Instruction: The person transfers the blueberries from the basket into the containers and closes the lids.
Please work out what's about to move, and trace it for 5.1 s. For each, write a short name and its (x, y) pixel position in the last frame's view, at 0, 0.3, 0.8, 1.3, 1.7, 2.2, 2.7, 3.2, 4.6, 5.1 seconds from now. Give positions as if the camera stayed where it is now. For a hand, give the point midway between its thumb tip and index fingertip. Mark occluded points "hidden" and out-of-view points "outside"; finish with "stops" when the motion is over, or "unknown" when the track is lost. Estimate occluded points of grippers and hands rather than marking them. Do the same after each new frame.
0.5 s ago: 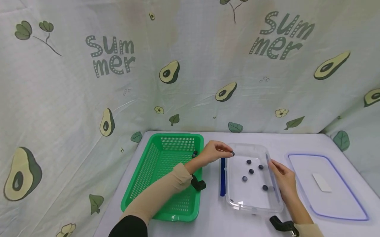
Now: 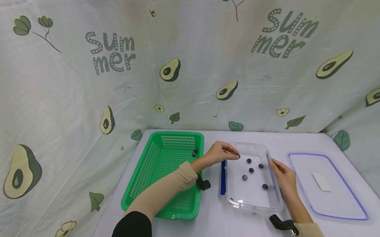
dark blueberry: (239, 157) (241, 160) (245, 172) stops
left hand: (241, 158) (243, 159) (239, 156) (228, 147) (220, 142) (204, 139) (196, 144) (194, 152) (194, 155) (192, 150)

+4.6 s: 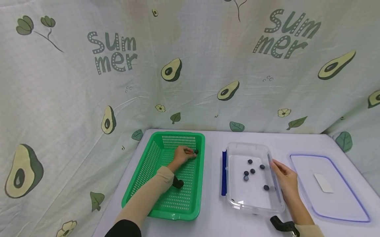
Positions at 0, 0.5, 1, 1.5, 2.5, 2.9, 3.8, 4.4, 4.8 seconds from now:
dark blueberry: (195, 155) (193, 152) (193, 147) (195, 142) (218, 142) (227, 143) (238, 150) (242, 154) (244, 171)
left hand: (195, 155) (193, 151) (192, 146) (195, 142) (218, 142) (229, 143) (240, 149) (244, 154) (241, 152)

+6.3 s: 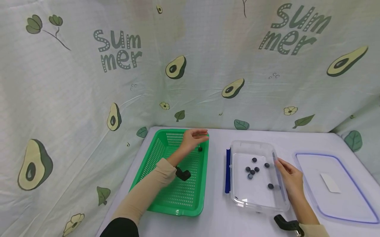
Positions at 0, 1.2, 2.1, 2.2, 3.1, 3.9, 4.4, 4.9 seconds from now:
dark blueberry: (200, 149) (200, 149) (200, 149) (200, 149) (201, 149) (199, 141) (197, 136) (197, 135)
left hand: (209, 136) (198, 146) (201, 149) (201, 149) (201, 150) (200, 143) (198, 139) (198, 136)

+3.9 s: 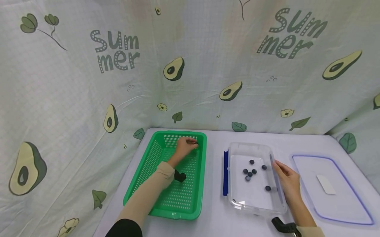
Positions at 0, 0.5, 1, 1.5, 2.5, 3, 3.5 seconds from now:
dark blueberry: (197, 143) (195, 138) (195, 137) (199, 135) (223, 140) (233, 145) (236, 148)
left hand: (198, 145) (196, 141) (196, 138) (199, 137) (225, 142) (235, 146) (239, 149)

